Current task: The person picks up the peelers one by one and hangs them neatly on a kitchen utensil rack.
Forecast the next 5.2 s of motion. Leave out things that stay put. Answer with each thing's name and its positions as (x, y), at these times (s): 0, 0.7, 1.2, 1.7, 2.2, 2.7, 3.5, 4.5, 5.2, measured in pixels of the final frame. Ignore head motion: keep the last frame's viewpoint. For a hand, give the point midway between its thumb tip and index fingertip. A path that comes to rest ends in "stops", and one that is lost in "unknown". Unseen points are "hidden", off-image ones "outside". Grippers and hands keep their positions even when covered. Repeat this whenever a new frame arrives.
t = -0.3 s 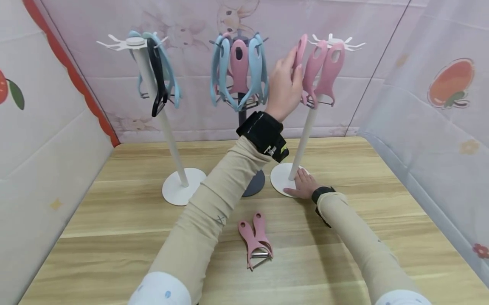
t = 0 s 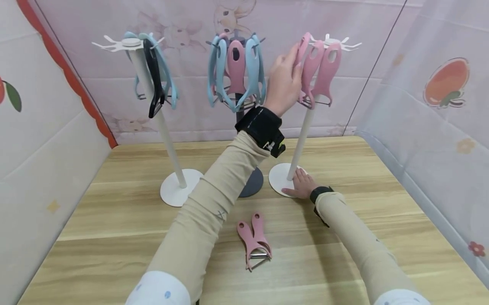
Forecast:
pink peeler: (260, 235) (260, 235) (260, 235) (260, 235) (260, 235) (259, 234) (266, 234) (313, 170) (355, 78)
left hand: (296, 54) (285, 88) (275, 143) (275, 174) (278, 184) (279, 187) unknown
right hand: (285, 180) (285, 179) (284, 179) (285, 179) (279, 209) (251, 232) (261, 230) (310, 174) (346, 89)

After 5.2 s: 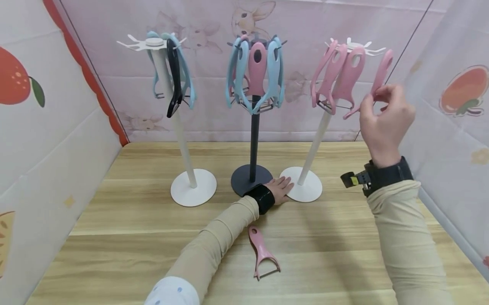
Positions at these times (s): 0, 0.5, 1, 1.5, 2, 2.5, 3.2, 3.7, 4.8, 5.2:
pink peeler: (377, 83) (367, 79) stops
pink peeler: (261, 250) (261, 250) (261, 250) (261, 250) (259, 251) (258, 250) (267, 245) (290, 228) (389, 78) (380, 74)
right hand: (367, 93) (363, 85) (351, 115) (281, 198) (251, 251) (253, 259) (264, 246) (284, 226) (385, 75) (377, 67)

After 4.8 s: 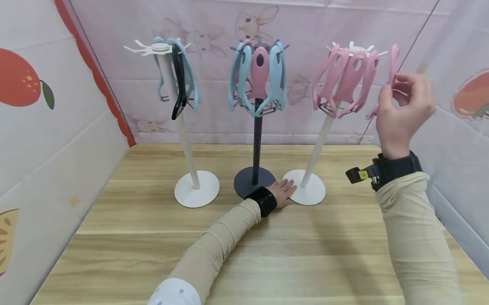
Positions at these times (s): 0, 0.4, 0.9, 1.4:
pink peeler: (390, 81) (382, 77) (374, 81) (374, 81)
right hand: (387, 78) (379, 70) (373, 75) (364, 107)

